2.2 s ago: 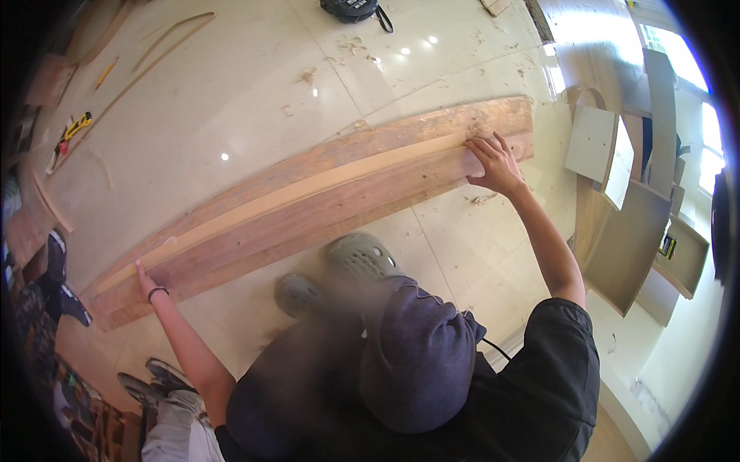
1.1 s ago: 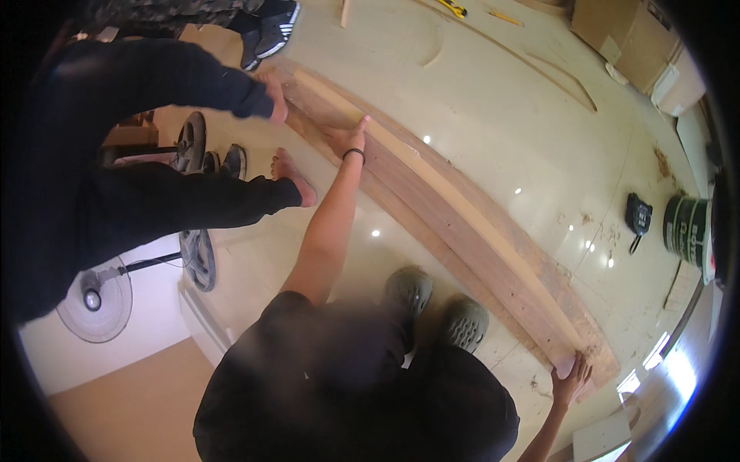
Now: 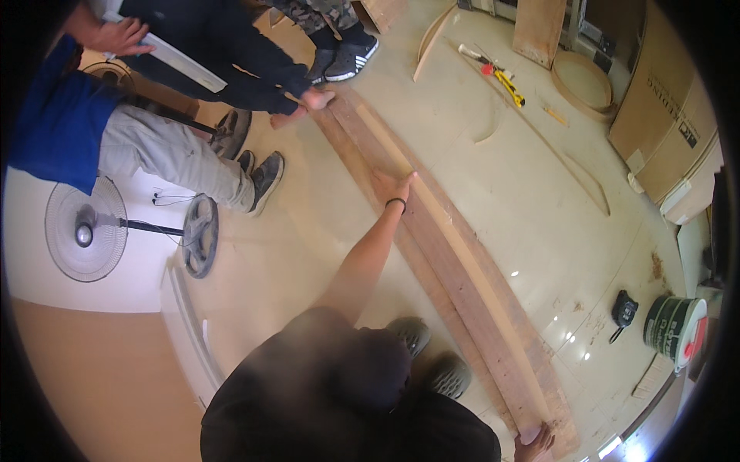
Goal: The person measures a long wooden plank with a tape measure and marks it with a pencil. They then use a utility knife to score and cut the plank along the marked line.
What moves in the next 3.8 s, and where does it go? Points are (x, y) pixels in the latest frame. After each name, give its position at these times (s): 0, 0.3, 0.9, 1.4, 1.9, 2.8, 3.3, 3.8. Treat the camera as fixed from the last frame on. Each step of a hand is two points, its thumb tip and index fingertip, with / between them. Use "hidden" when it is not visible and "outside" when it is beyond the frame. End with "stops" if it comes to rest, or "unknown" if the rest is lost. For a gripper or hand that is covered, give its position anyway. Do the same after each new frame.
left hand: (416, 174)/(373, 168) (390, 149)/(354, 156) (205, 24)/(183, 21) (204, 29)/(180, 23) (205, 34)/(190, 28) (240, 45)/(243, 46) (349, 165)/(328, 167) (350, 161)/(336, 160)

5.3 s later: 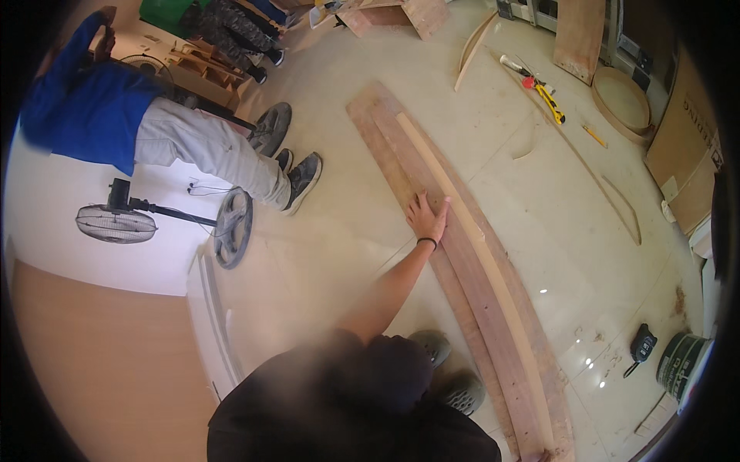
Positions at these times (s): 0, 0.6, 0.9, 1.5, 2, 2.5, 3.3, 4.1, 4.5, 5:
yellow utility knife: (549, 102) (549, 102) (549, 102) (549, 102) (549, 102) (549, 102) (549, 102) (549, 102) (560, 107) (497, 146)
black tape measure: (643, 343) (643, 343) (643, 343) hidden hidden hidden hidden (579, 106) stops
orange pencil: (594, 135) (594, 135) (594, 135) (594, 135) (594, 135) (588, 103) hidden hidden hidden hidden
small pale block: hidden hidden hidden (570, 118) (613, 119) hidden hidden hidden hidden hidden
left hand: (447, 201)/(423, 193) (407, 166)/(401, 165) (415, 165)/(406, 153) stops
right hand: (521, 457)/(548, 451) (522, 430)/(518, 435) (526, 416)/(529, 425) (561, 119)/(571, 116) (601, 118)/(613, 122) (591, 119)/(598, 115) (644, 318)/(669, 327) (586, 121)/(588, 94) (574, 131)/(581, 127) (526, 182)/(528, 189)

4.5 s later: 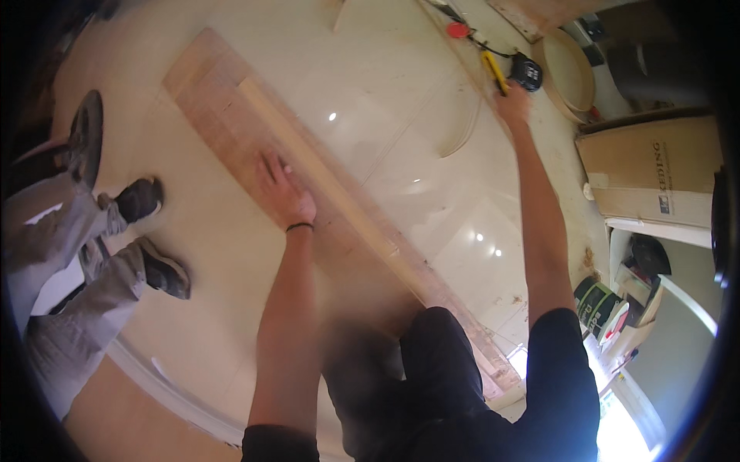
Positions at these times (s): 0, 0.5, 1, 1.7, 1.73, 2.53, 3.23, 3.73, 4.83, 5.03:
yellow utility knife: (496, 73) (448, 195) (344, 198) (282, 136) (282, 134) (263, 109) (262, 113) (257, 114) (272, 130) (282, 140)
left hand: (286, 165)/(270, 148) (288, 164)/(274, 145) (288, 160)/(260, 146) (264, 137)/(243, 123) (263, 138)/(242, 123) unknown
right hand: (498, 91)/(506, 86) (467, 215)/(463, 213) (354, 205)/(355, 192) (294, 131)/(289, 117) (293, 130)/(288, 116) (260, 100)/(271, 107) (264, 100)/(265, 105) (259, 101)/(263, 110) (275, 128)/(271, 124) (288, 144)/(282, 128)

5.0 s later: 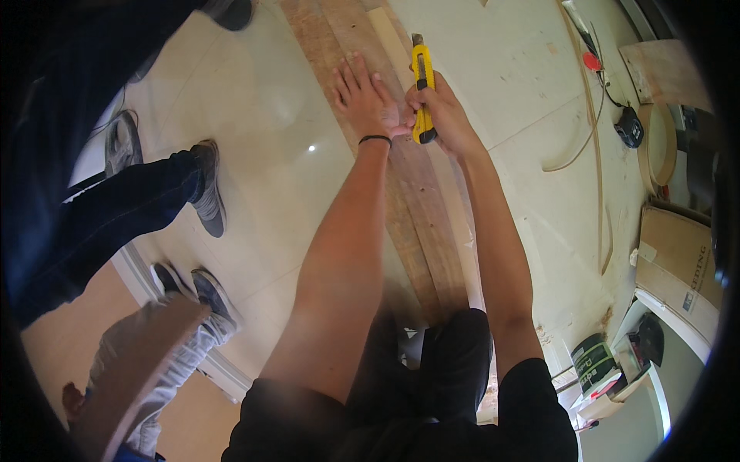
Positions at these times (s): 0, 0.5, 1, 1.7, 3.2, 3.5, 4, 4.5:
yellow utility knife: (423, 88) (453, 264) (479, 342) (493, 342) hidden hidden hidden hidden
left hand: (377, 73)/(355, 53) (376, 78)/(355, 57) (397, 280)/(379, 253) outside unknown
right hand: (417, 94)/(409, 75) (443, 280)/(447, 256) (478, 351)/(474, 333) (502, 341)/(484, 337) unknown

